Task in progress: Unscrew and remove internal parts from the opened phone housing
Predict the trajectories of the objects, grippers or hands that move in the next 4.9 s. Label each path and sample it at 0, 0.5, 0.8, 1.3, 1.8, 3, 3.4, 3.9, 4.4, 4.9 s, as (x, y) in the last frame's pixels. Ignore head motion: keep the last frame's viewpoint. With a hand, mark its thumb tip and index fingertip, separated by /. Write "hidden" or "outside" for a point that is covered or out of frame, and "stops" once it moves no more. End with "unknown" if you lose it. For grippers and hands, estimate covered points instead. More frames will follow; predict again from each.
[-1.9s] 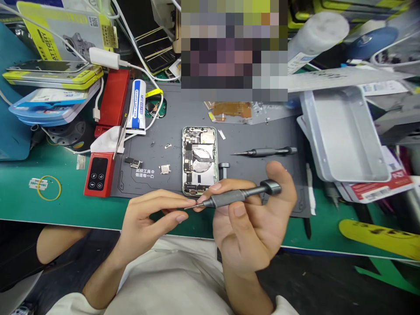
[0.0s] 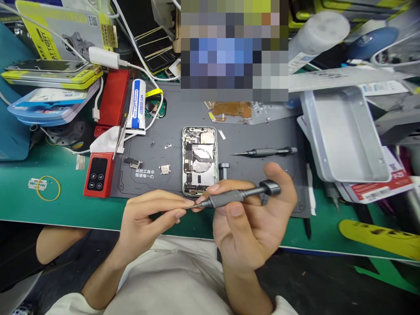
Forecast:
thick dark gray screwdriver: (235, 196) (234, 196) (235, 196) (234, 195) (234, 193) (246, 200) (269, 209) (255, 209) (240, 190) (222, 193)
left hand: (184, 212)/(194, 207) (186, 213)/(196, 207) (187, 213)/(196, 207) (187, 214)/(195, 205) (187, 215)/(198, 207) (175, 210)/(193, 206) (155, 192)/(161, 221) (154, 196)/(158, 223) (155, 198)/(158, 225) (157, 198)/(161, 225)
right hand: (232, 200)/(272, 167) (229, 201)/(269, 169) (232, 199)/(272, 167) (231, 199)/(268, 166) (233, 198)/(266, 164) (248, 206)/(290, 167) (264, 211)/(347, 183) (220, 203)/(312, 217) (212, 192)/(271, 182) (209, 196)/(247, 184)

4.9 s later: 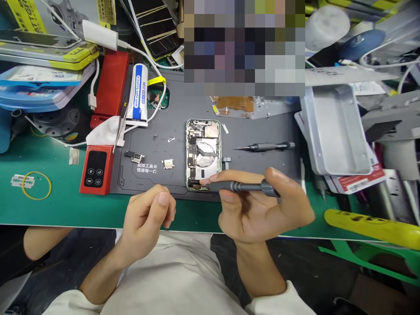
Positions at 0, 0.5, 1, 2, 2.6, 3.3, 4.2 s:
thick dark gray screwdriver: (238, 186) (229, 186) (226, 186) (229, 194) (234, 189) (234, 191) (275, 189)
small silver metal plate: (168, 164) (168, 164) (168, 164) (168, 164) (168, 164) (175, 174) (183, 179)
left hand: (164, 194)/(167, 223) (165, 194)/(169, 223) (165, 193)/(167, 223) (172, 196)/(177, 204) (166, 168)/(165, 157) (164, 185)/(175, 172) (179, 182)/(180, 175)
right hand: (218, 191)/(276, 176) (211, 191)/(254, 176) (200, 190)/(244, 178) (232, 197)/(251, 185) (237, 194)/(248, 179) (237, 192)/(246, 182) (255, 185)/(311, 167)

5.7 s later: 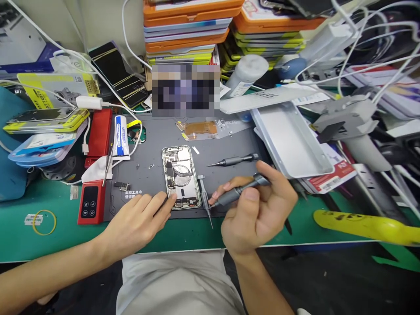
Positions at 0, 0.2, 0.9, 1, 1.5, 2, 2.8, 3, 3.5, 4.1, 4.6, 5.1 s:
thick dark gray screwdriver: (236, 192) (233, 194) (206, 210) (198, 211) (191, 210) (188, 209) (188, 210) (189, 210) (190, 210) (187, 207) (187, 207) (222, 196)
left hand: (164, 212)/(174, 196) (164, 214)/(174, 197) (164, 221)/(175, 202) (164, 221)/(175, 203) (163, 221)/(174, 203) (166, 220)/(173, 203) (165, 222)/(174, 204) (166, 220)/(175, 203) (166, 221)/(174, 202) (165, 220)/(174, 202) (166, 220)/(174, 201) (165, 216)/(173, 199)
right hand: (246, 189)/(259, 165) (243, 188)/(256, 166) (189, 195)/(188, 191) (186, 196)/(185, 192) (184, 193)/(178, 190) (185, 192)/(176, 189) (181, 193)/(177, 191) (179, 193)/(178, 192) (179, 194)/(178, 192) (182, 192)/(176, 193) (181, 192)/(176, 193) (202, 186)/(206, 178)

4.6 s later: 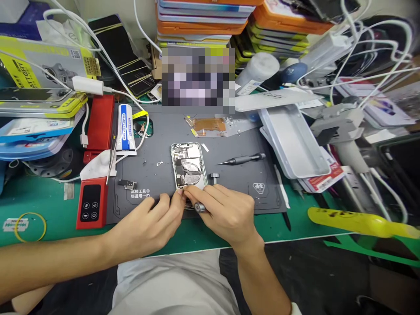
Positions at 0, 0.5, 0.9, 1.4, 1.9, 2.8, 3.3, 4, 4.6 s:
thick dark gray screwdriver: (199, 207) (238, 195) (229, 195) (241, 171) (264, 186) (238, 168) (225, 182) hidden hidden
slim silver screwdriver: (215, 179) (215, 179) (215, 179) (215, 179) (215, 179) (215, 179) (215, 179) (197, 169) (181, 172)
left hand: (174, 221)/(183, 201) (173, 217)/(183, 198) (177, 219)/(183, 199) (175, 218)/(185, 196) (183, 233)/(190, 203) (175, 217)/(184, 195) (174, 219)/(183, 196) (172, 224)/(181, 213) (177, 229)/(169, 228)
right hand: (192, 191)/(186, 191) (216, 184)/(220, 176) (209, 190)/(213, 187) (233, 169)/(239, 148) (245, 191)/(283, 168) (233, 176)/(241, 156) (206, 173)/(212, 175) (197, 173)/(204, 160) (183, 175)/(184, 156)

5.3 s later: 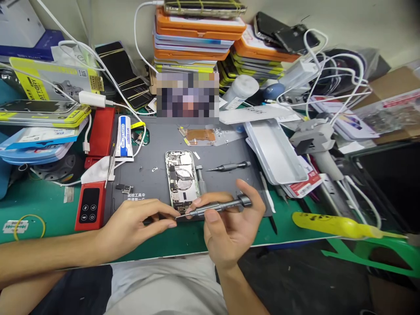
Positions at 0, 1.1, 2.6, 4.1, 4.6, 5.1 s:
slim silver screwdriver: (214, 207) (214, 208) (238, 214) (196, 204) stops
left hand: (172, 223)/(179, 218) (172, 216)/(182, 215) (173, 240)/(176, 238) (167, 228)/(171, 218) stops
right hand: (207, 208)/(237, 184) (205, 209)/(236, 190) (206, 207)/(275, 206) (212, 215)/(216, 202) (210, 213)/(212, 200) (210, 207)/(213, 196)

